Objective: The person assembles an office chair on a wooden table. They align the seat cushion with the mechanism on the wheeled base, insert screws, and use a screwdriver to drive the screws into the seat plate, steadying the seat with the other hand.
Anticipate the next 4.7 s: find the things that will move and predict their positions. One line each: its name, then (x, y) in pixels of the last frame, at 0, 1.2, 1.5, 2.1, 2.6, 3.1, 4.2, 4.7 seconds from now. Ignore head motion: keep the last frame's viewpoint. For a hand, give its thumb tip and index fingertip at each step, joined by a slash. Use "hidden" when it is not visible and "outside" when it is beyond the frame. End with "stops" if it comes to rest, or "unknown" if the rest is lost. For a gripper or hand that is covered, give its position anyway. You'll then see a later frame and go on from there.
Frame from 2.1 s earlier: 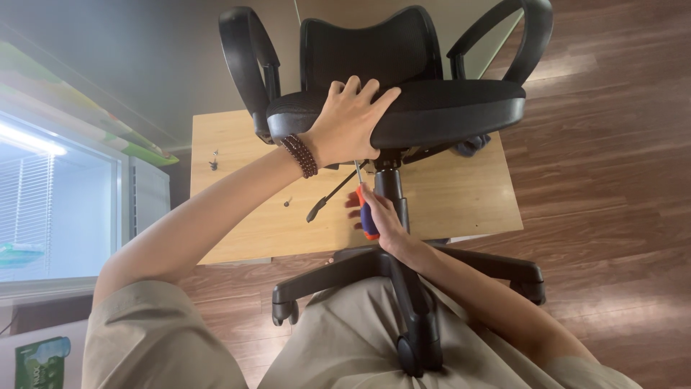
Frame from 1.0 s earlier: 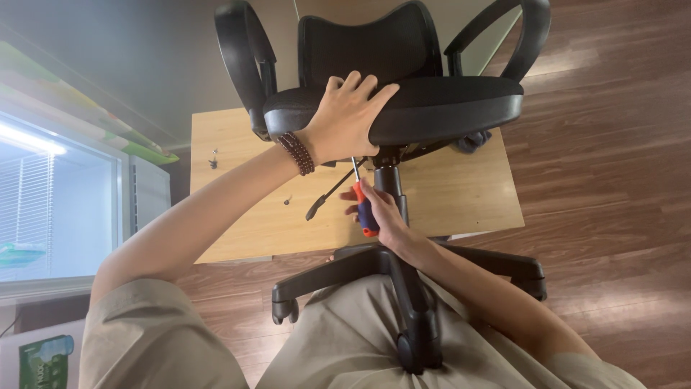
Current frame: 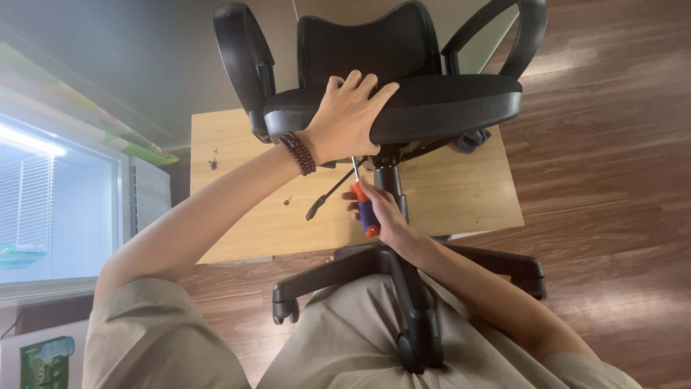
orange and blue screwdriver: (362, 197) (378, 200) (487, 147) (458, 128) (465, 126) (462, 126) (458, 117) (458, 116)
black office chair: (389, 134) (387, 135) (385, 137) (377, 140) (377, 139) (376, 140) (390, 136) (392, 136)
small dark screw: (287, 201) (287, 201) (287, 201) (287, 201) (287, 201) (271, 196) hidden hidden
left hand: (371, 147)/(392, 83) (375, 148)/(394, 82) (379, 151)/(398, 82) (377, 151)/(381, 81) (282, 207)/(274, 194) (278, 200)/(274, 199) (429, 150)/(435, 151) (424, 138)/(427, 136)
right hand: (364, 179)/(353, 188) (363, 203)/(365, 201) (447, 158)/(465, 135) (455, 149)/(444, 84) (459, 146)/(444, 84) (456, 146)/(439, 84) (456, 139)/(438, 77) (458, 139)/(438, 77)

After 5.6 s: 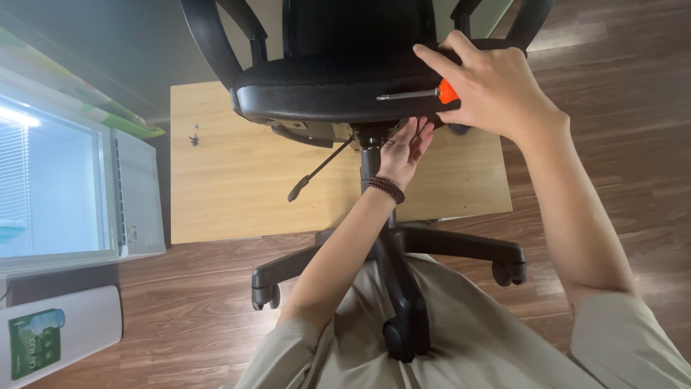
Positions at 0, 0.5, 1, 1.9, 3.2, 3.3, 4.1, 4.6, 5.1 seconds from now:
orange and blue screwdriver: (444, 92) (446, 94) (445, 96) (444, 105) (444, 107) (443, 106) (443, 102) (448, 104) (436, 149)
left hand: (413, 121)/(419, 119) (410, 123)/(413, 119) (417, 120)/(423, 119) (410, 129)/(413, 125) (408, 132)/(410, 128) (409, 132)/(411, 129) (412, 154)/(398, 149) (374, 129)/(380, 53) (367, 130)/(383, 62)
right hand: (442, 117)/(423, 47) (446, 118)/(424, 49) (444, 121)/(425, 50) (444, 127)/(424, 57) (446, 126)/(424, 59) (446, 126)/(423, 59) (445, 124)/(423, 56) (440, 123)/(429, 55) (412, 130)/(420, 130)

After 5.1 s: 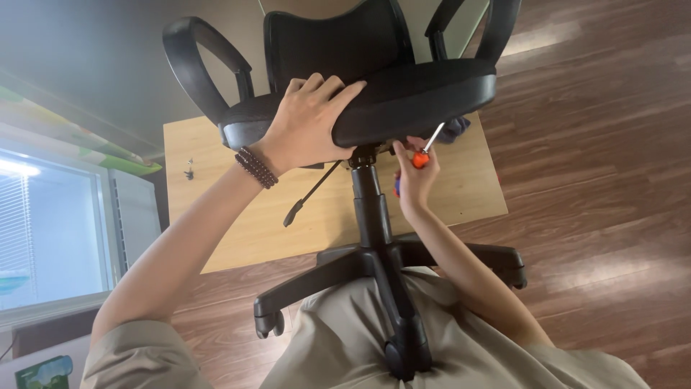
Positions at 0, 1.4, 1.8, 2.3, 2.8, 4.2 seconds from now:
orange and blue screwdriver: (420, 160) (408, 166) (411, 184) stops
right hand: (395, 143)/(403, 142) (408, 142)/(400, 149) (401, 189)/(409, 176) (402, 186)/(407, 172) (418, 179)/(406, 181) (401, 187)/(405, 185)

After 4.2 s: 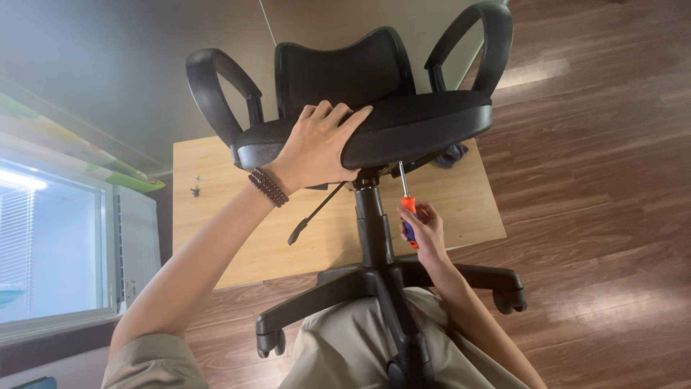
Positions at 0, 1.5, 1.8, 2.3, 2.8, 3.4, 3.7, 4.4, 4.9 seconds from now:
right hand: (402, 208)/(406, 205) (414, 198)/(400, 207) (408, 202)/(393, 208) (416, 198)/(395, 208) (413, 198)/(395, 205) (418, 196)/(394, 207) (408, 202)/(402, 207) (415, 200)/(396, 208) (416, 197)/(395, 206)

